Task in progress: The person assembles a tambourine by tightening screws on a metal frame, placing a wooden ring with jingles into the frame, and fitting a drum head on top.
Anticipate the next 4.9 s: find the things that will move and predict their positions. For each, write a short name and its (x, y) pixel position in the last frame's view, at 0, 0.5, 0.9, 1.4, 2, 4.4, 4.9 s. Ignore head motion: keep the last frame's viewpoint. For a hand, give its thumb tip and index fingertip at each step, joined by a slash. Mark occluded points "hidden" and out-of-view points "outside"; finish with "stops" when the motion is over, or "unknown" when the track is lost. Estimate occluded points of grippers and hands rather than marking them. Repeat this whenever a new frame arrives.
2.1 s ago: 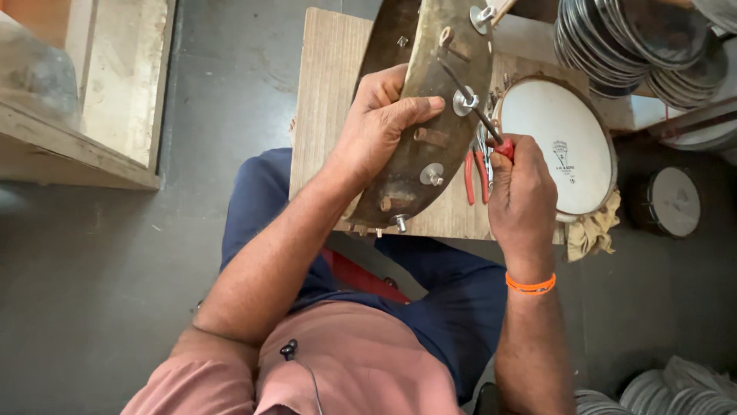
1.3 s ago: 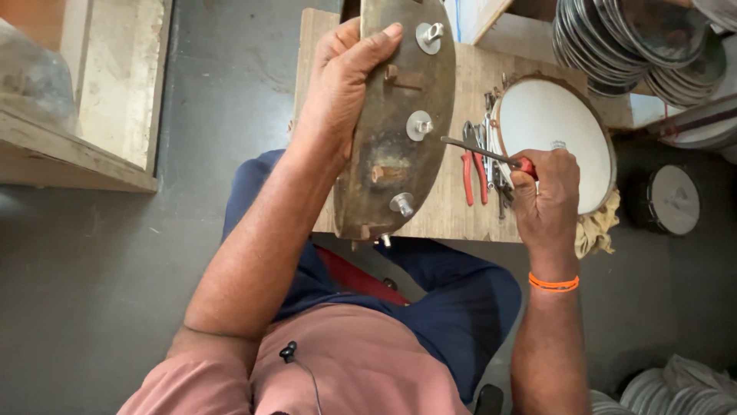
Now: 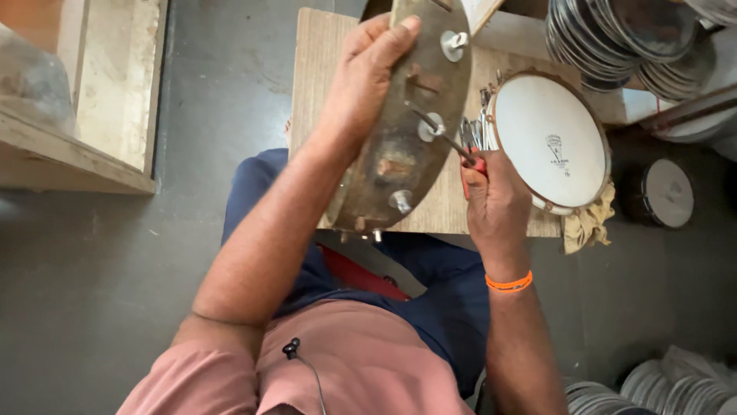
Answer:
brass bowl-shaped drum shell: (403, 115) (403, 126) (417, 116) (428, 114) stops
red-handled screwdriver: (455, 146) (507, 238) (507, 240) (539, 220) hidden (560, 246) (560, 246)
copper-colored hoop with eyelets: (548, 141) (548, 141) (548, 141) (548, 141) (551, 186) (584, 159) (521, 141)
left hand: (414, 25)/(426, 44) (442, 55)/(446, 50) (464, 187)/(453, 172) (454, 210)/(451, 199) (465, 188)/(457, 163) (343, 17)/(360, 9) unknown
right hand: (466, 165)/(473, 160) (504, 241)/(504, 235) (509, 267)/(515, 245) (545, 251)/(540, 227) (554, 209)/(572, 190) (614, 265)/(668, 264) (548, 255)/(604, 252)

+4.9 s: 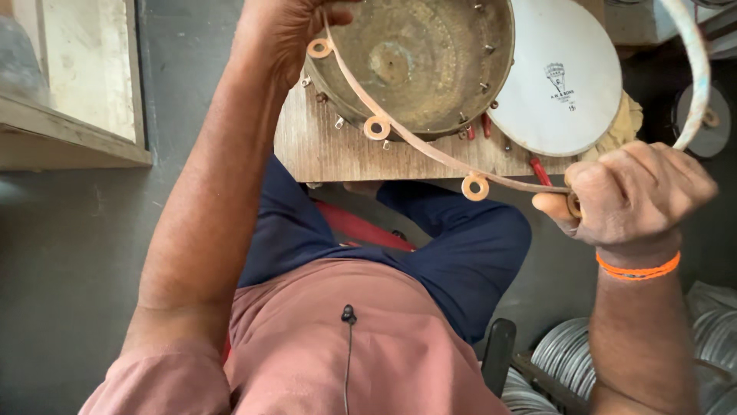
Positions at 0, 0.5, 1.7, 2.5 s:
copper-colored hoop with eyelets: (512, 75) (558, 26) outside outside
right hand: (536, 196)/(599, 189) (613, 221)/(645, 197) outside outside

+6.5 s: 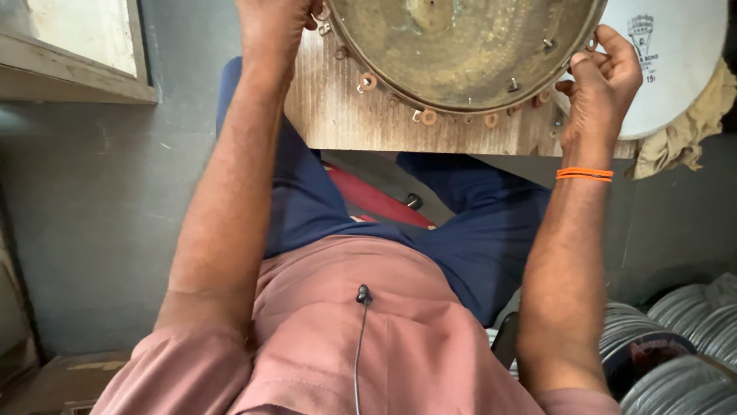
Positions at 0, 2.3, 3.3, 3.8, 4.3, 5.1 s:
brass bowl-shaped drum shell: (461, 29) (501, 28) (492, 43) (487, 53) (502, 25) (502, 25)
copper-colored hoop with eyelets: (461, 35) (512, 25) (531, 31) (515, 47) (506, 38) (485, 20)
white drum head: (656, 58) (656, 58) (656, 58) (656, 58) (673, 74) (688, 93)
right hand: (580, 56)/(600, 25) (623, 120)/(620, 105) (594, 124)/(606, 95) (597, 114)/(616, 87) (643, 152)/(653, 143) (689, 134)/(692, 127)

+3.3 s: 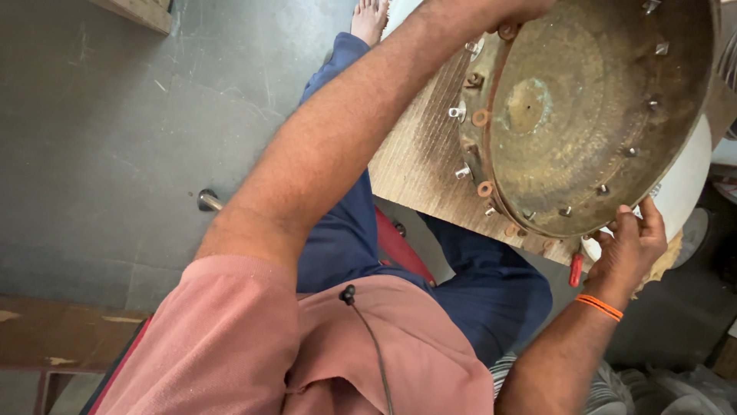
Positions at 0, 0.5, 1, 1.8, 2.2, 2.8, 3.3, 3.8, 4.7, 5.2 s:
brass bowl-shaped drum shell: (587, 110) (586, 117) (622, 101) (622, 101) (622, 101) (622, 101) (622, 101) (622, 101) hidden hidden
copper-colored hoop with eyelets: (599, 110) (581, 117) (590, 110) (610, 95) (634, 127) (553, 10) (621, 70) (613, 96) (564, 98) (566, 104)
white drum head: (685, 179) (685, 179) (681, 189) (689, 208) (722, 243) (638, 99) (643, 111) stops
right hand: (622, 209)/(638, 188) (628, 202)/(647, 185) (635, 244)/(642, 239) (675, 243)/(675, 237) (689, 280)/(699, 276) (636, 173)/(632, 164) (681, 193)/(689, 180) (657, 175)/(684, 158) (651, 162)/(694, 140) (662, 169)/(689, 136)

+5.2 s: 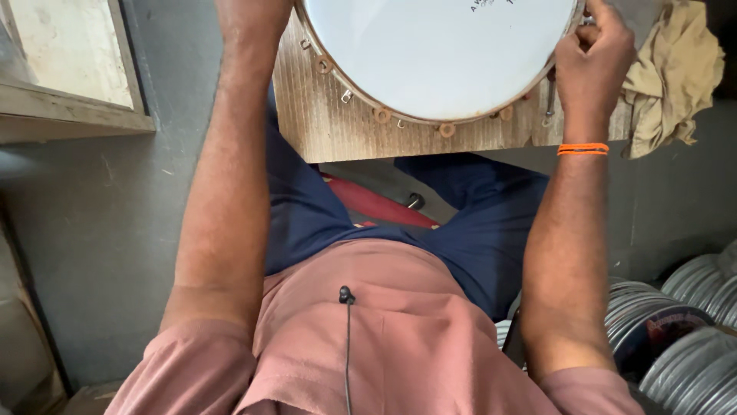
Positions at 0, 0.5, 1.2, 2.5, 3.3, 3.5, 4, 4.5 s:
brass bowl-shaped drum shell: hidden hidden hidden hidden hidden hidden (387, 94) (379, 80)
copper-colored hoop with eyelets: (440, 40) (431, 38) (435, 43) (428, 40) (433, 39) (435, 38) (420, 33) (396, 6)
white drum head: (440, 40) (440, 40) (440, 40) (440, 40) (440, 40) (440, 40) (429, 28) (408, 0)
right hand: (577, 43)/outside (559, 25)/outside (525, 106)/(520, 97) (563, 46)/(562, 39) (577, 18)/(572, 20) (585, 22)/(576, 20) (516, 69)/(516, 47) (531, 53)/(535, 24)

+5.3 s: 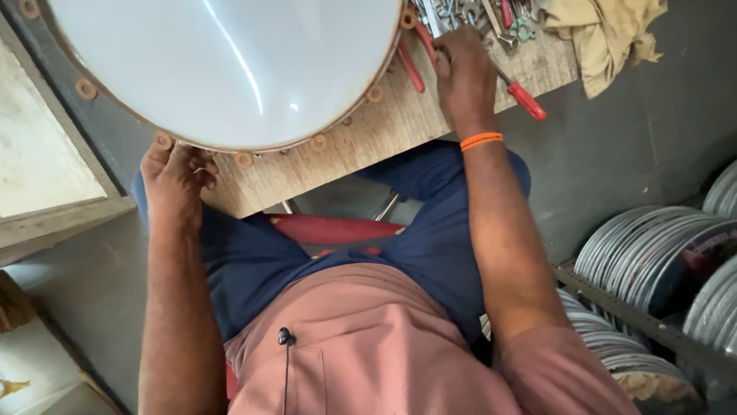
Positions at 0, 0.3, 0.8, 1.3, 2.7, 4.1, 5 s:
copper-colored hoop with eyelets: (225, 48) (221, 42) (222, 33) (219, 22) (228, 12) (261, 69) (282, 91)
long steel wrench: (430, 16) (417, 35) (412, 29) (412, 29) (412, 29) (412, 29) hidden
silver tension bolt: hidden hidden hidden hidden hidden (438, 91) (296, 129)
left hand: (188, 136)/(198, 138) (187, 131)/(198, 137) (190, 130)/(200, 138) (192, 141)/(200, 143) (198, 143)/(204, 150) (218, 175)/(230, 172) (298, 133)/(308, 125)
right hand: (439, 55)/(438, 43) (429, 73)/(421, 60) (386, 90)/(375, 61) (436, 50)/(435, 30) (446, 21)/(452, 11) (438, 92)/(437, 83) (296, 132)/(303, 127)

